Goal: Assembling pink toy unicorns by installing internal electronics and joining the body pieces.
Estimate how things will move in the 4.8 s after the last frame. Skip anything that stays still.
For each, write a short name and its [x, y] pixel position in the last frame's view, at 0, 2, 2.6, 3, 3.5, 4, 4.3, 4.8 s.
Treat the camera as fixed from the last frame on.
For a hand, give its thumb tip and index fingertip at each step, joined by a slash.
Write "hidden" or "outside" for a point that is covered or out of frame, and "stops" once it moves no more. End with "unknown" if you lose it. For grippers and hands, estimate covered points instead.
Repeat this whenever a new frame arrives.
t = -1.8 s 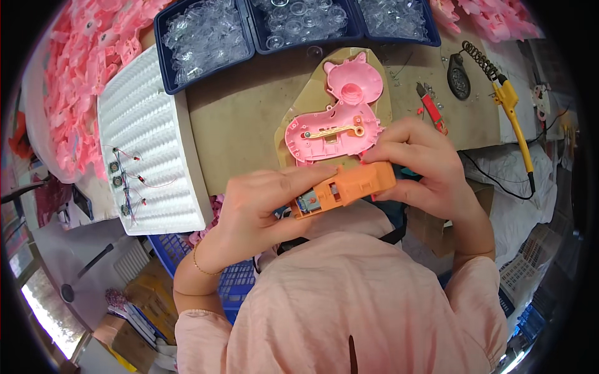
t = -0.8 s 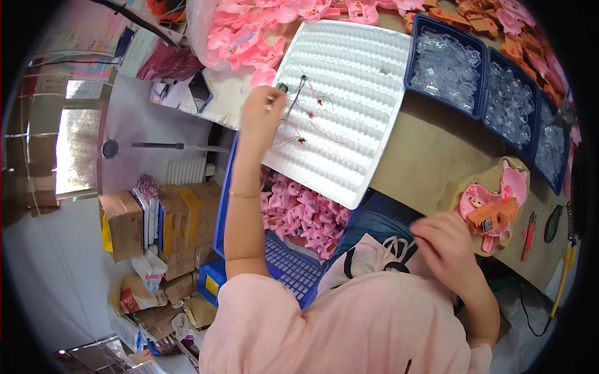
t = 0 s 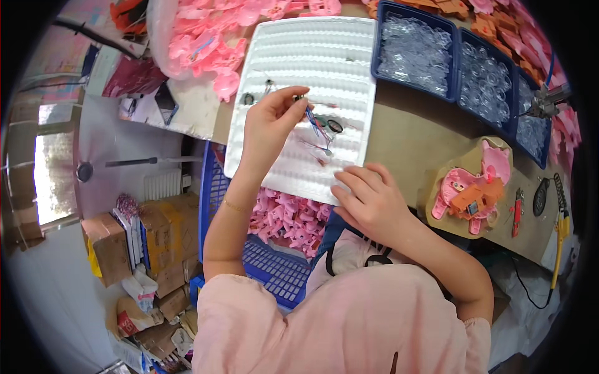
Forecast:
wire harness with small speaker: [313, 117] [474, 190] [455, 180] [440, 173] [426, 161] [438, 167] [435, 183] [435, 183]
wire harness with small speaker: [323, 145] [334, 155] stops
yellow soldering gun: [563, 230] [563, 230] [563, 230] [563, 230] [563, 230] [566, 235] [544, 271] [541, 254]
left hand: [301, 98]/[304, 88] [456, 205]/[459, 173] [443, 190]/[442, 175] [441, 165]/[440, 155] [428, 183]/[430, 173] [440, 208]/[445, 202] [432, 225]/[442, 226] [434, 220]/[439, 221]
right hand: [346, 205]/[340, 191] [482, 197]/[486, 168] [460, 184]/[464, 171] [466, 144]/[465, 128] [523, 246]/[523, 237] [566, 235]/[573, 227] [544, 284]/[554, 271] [543, 274]/[552, 253]

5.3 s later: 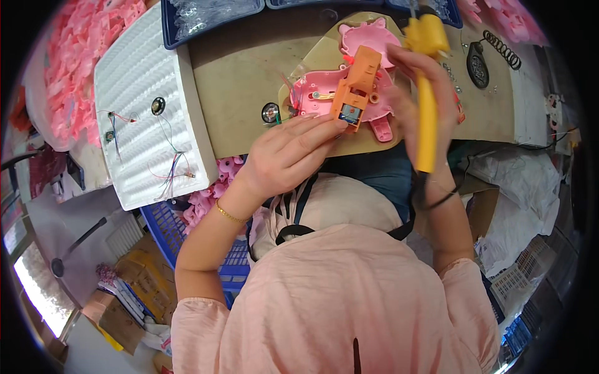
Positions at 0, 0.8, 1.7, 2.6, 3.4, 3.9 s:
wire harness with small speaker: [285, 110] [293, 99] hidden [306, 129] [301, 100] [301, 95]
yellow soldering gun: [427, 47] [510, 119] [403, 196] [417, 200] [443, 180] [431, 170]
left hand: [326, 145]/[325, 140] [330, 132]/[326, 125] unknown
right hand: [379, 86]/[400, 56] [511, 151]/[539, 121] [416, 226]/[408, 183] [428, 229]/[426, 184] [462, 214]/[446, 163] [428, 232]/[463, 192]

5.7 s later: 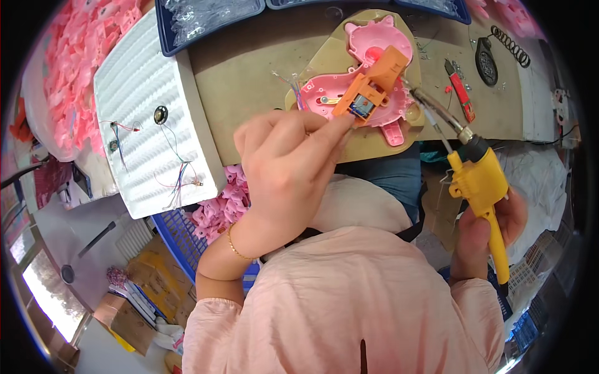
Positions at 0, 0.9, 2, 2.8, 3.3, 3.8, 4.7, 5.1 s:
wire harness with small speaker: [302, 105] [311, 97] [294, 110] [327, 123] hidden hidden hidden hidden
yellow soldering gun: [480, 182] [442, 198] [482, 171] [496, 152] [469, 178] [466, 179] [441, 197] [472, 190]
left hand: [339, 139]/[343, 127] [348, 133]/[344, 128] [298, 58]/[289, 57] [330, 96]/[330, 84] [366, 117]/[362, 109] [366, 113]/[358, 112] [366, 117]/[355, 118] [377, 110]/[367, 109]
right hand: [470, 234]/[509, 191] [447, 238]/[456, 185] [484, 212]/[503, 176] [500, 187]/[511, 156] [462, 233]/[494, 188] [456, 231]/[491, 186] [444, 227]/[439, 181] [466, 222]/[470, 173]

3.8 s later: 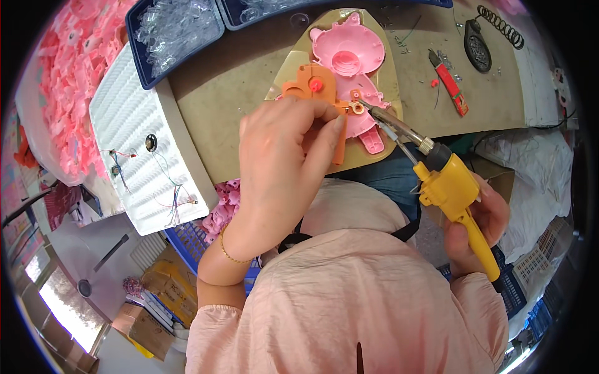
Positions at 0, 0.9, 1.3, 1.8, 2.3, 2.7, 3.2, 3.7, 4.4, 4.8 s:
orange plastic gearbox: [316, 95] [316, 95] [316, 95] [316, 95] [315, 117] outside [319, 90] [331, 162] stops
wire harness with small speaker: hidden hidden hidden hidden [279, 158] [181, 84] [258, 120] [266, 110] [271, 108] [265, 108]
yellow soldering gun: [450, 187] [427, 204] [461, 196] [556, 92] [534, 75] stops
left hand: [336, 126]/[328, 124] [337, 129]/[326, 131] [348, 121]/[338, 121] [314, 129]/[305, 120] [277, 144]/[270, 131] [186, 80]/[199, 69] [275, 136]/[273, 112] [280, 129]/[271, 127] [284, 170]/[285, 132] [287, 167]/[288, 126]
right hand: [445, 239]/[482, 192] [433, 234]/[426, 186] [456, 229]/[460, 176] unknown

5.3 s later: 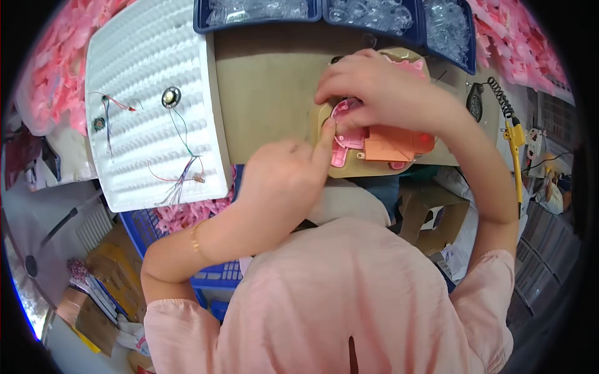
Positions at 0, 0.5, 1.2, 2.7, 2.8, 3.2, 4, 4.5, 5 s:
orange plastic gearbox: [397, 144] [397, 144] [397, 144] [397, 144] [397, 144] [397, 144] [380, 138] [376, 132] [394, 128]
wire harness with small speaker: [346, 105] [374, 102] [379, 72] [378, 101] [378, 100] [373, 96] [353, 92] [342, 86] [342, 86]
left hand: [309, 174]/[327, 129] [410, 212]/[416, 192] [381, 93]/[366, 86] [372, 107]/[370, 100] [373, 107]/[371, 100] [370, 102]/[365, 91] [355, 74]/[348, 62] [322, 164]/[335, 136] [367, 148]/[385, 116]
right hand: [348, 123]/[332, 99] [424, 148]/[428, 134] [402, 66]/[394, 61] [377, 131]/[375, 119] [377, 130]/[375, 118] [378, 121]/[375, 116] [394, 157]/[387, 112] [392, 157]/[383, 109] [397, 152]/[408, 116]

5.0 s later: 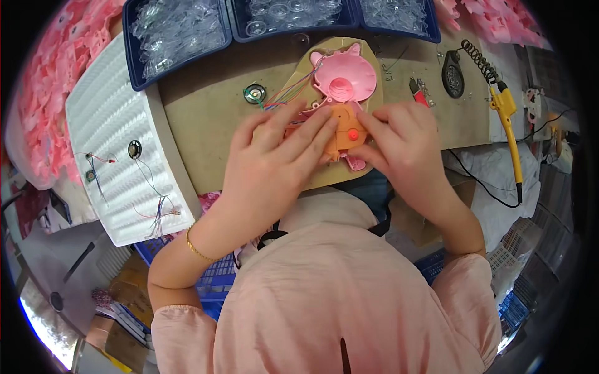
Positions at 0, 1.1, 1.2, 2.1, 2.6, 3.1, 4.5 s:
wire harness with small speaker: [279, 97] [295, 93] [295, 95] [321, 100] [329, 105] [323, 99] [328, 119]
left hand: [319, 157]/[329, 120] [289, 121]/[286, 96] [296, 119]/[293, 98] [302, 121]/[296, 113] [306, 128]/[304, 115] [302, 121]/[301, 112] [302, 162]/[315, 143]
right hand: [359, 153]/[360, 112] [309, 67]/[317, 69] [300, 70]/[306, 71] [368, 104]/[365, 88] [365, 110]/[362, 94] [353, 94]/[350, 80] [379, 148]/[369, 125]

